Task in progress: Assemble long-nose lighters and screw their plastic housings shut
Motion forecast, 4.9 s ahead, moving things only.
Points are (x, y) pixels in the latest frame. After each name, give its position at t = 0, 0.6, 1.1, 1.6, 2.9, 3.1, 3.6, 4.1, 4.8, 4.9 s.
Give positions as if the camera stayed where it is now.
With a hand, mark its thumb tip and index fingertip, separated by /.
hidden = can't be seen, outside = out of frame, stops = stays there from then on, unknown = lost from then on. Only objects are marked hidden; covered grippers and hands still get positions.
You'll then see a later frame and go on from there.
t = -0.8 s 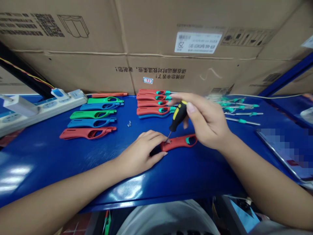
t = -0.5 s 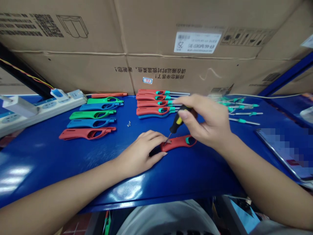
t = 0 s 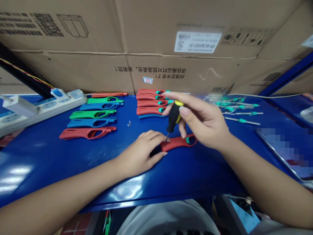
black and yellow screwdriver: (173, 118) (176, 123) (174, 122) (180, 123) (174, 122) (174, 124) (171, 123) (171, 131) (223, 87) (215, 95)
red long-nose lighter: (186, 141) (186, 141) (185, 141) (186, 141) (192, 154) (192, 154) (178, 145) (182, 141) (175, 147) (176, 147)
left hand: (167, 154)/(170, 145) (167, 153)/(170, 145) (167, 152)/(172, 145) (166, 152)/(174, 143) (169, 153)/(174, 143) (168, 153)/(174, 144) (169, 153)/(171, 144) (168, 153)/(170, 144) (155, 157)/(161, 145) (161, 155)/(167, 147)
right hand: (181, 112)/(166, 100) (179, 118)/(169, 107) (178, 119)/(164, 105) (174, 123)/(166, 110) (183, 118)/(163, 107) (180, 122)/(163, 112) (170, 126)/(159, 104) (171, 137)/(157, 115) (212, 91)/(208, 85) (211, 97)/(204, 93)

